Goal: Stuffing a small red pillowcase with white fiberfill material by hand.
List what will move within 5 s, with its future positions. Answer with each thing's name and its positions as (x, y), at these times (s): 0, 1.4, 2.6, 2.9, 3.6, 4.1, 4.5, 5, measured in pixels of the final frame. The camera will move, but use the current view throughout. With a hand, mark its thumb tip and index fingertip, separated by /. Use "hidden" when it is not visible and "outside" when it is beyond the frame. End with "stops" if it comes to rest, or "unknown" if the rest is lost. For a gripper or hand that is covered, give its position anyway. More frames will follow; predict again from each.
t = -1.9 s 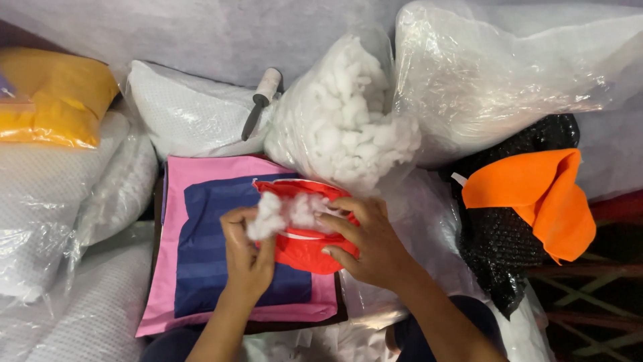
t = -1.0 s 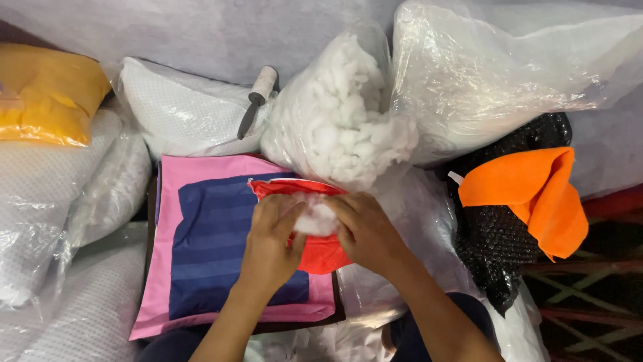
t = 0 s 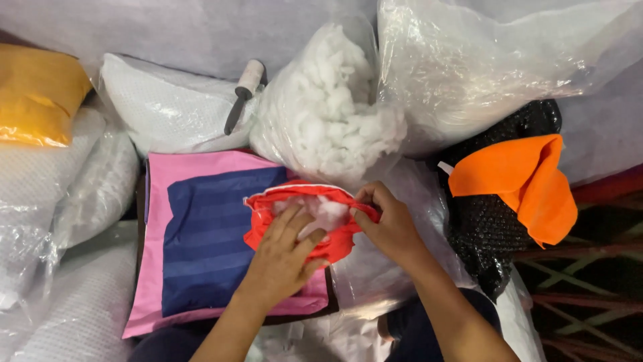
small red pillowcase: (306, 223) (301, 226) (305, 227) (304, 223) (303, 223) (292, 225) stops
left hand: (329, 263)/(324, 235) (296, 239)/(286, 229) (277, 229)/(275, 215) (272, 226)/(276, 216) (263, 223)/(263, 204) (253, 209)/(225, 186) (247, 216)/(258, 206) (239, 215)/(244, 201)
right hand: (357, 216)/(360, 210) (342, 242)/(332, 237) (375, 150)/(401, 127) (368, 147)/(395, 123) (379, 165)/(378, 164) (310, 221)/(304, 197) (290, 235)/(290, 211) (291, 241)/(285, 218)

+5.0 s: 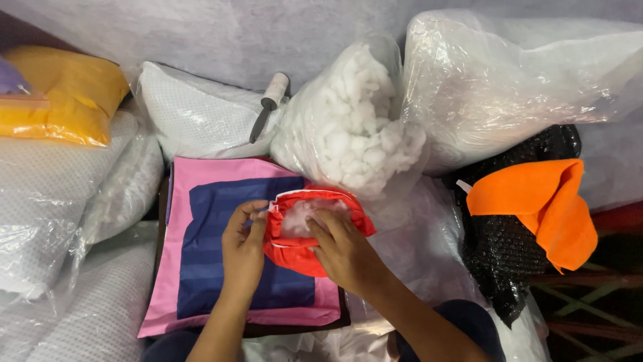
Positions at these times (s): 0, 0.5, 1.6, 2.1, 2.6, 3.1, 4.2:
clump of white fiberfill: hidden (402, 138) (395, 142) (401, 154) (395, 153) (260, 157) (317, 220)
left hand: (262, 217)/(266, 203) (284, 214)/(281, 204) (330, 215)/(321, 179) (371, 168)/(378, 160) (394, 167)/(384, 147) (285, 158)/(281, 153) (317, 225)/(313, 205)
right hand: (309, 246)/(305, 223) (395, 172)/(397, 149) (399, 166)/(404, 162) (438, 162)/(448, 161) (390, 169)/(404, 152) (407, 162)/(411, 157) (330, 223)/(318, 212)

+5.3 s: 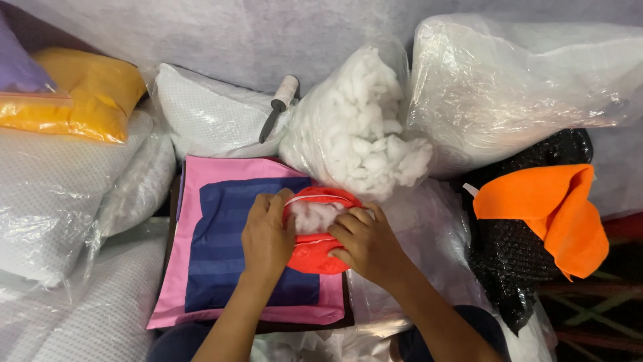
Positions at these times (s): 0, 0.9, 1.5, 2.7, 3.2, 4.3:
small red pillowcase: (320, 229) (329, 231) (325, 237) (329, 234) (333, 233) (345, 235)
left hand: (292, 218)/(288, 201) (334, 254)/(318, 243) (331, 264)/(317, 251) (291, 212)/(281, 200) (275, 204)/(276, 194) (391, 191)/(422, 154)
right hand: (328, 249)/(331, 231) (371, 241)/(370, 248) (367, 230)/(369, 232) (384, 217)/(375, 216) (401, 178)/(421, 151) (405, 186)/(409, 173)

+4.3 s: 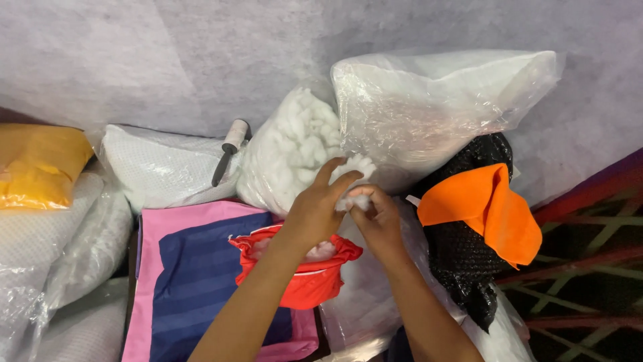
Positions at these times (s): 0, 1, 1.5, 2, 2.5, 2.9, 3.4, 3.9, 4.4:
clump of white fiberfill: (354, 181) (328, 185) (266, 186) (261, 199) (275, 238) (284, 245) (285, 247) (278, 251) (277, 252)
small tuft of white fiberfill: hidden (361, 191) (349, 195) (383, 188) (307, 239) hidden hidden hidden hidden
left hand: (338, 214)/(358, 177) (320, 186)/(325, 168) (283, 183)/(285, 165) (274, 194)/(272, 178) (276, 247)/(278, 223) (272, 254)/(277, 243) (260, 250)/(262, 241) (255, 257)/(246, 233) (267, 260)/(255, 245)
right hand: (351, 208)/(351, 195) (339, 199)/(357, 178) (339, 193)/(336, 189) (379, 183)/(387, 172) (311, 237)/(301, 225) (296, 255)/(297, 234) (310, 250)/(307, 246) (306, 253)/(293, 239) (283, 273)/(269, 262)

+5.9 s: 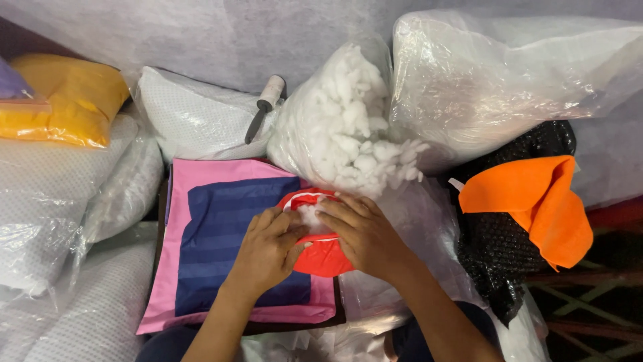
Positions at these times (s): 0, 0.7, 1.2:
left hand: (306, 243)/(305, 234) (308, 234)/(305, 222) (318, 254)/(337, 222)
right hand: (338, 236)/(321, 218) (347, 226)/(341, 222) (353, 237)/(351, 231)

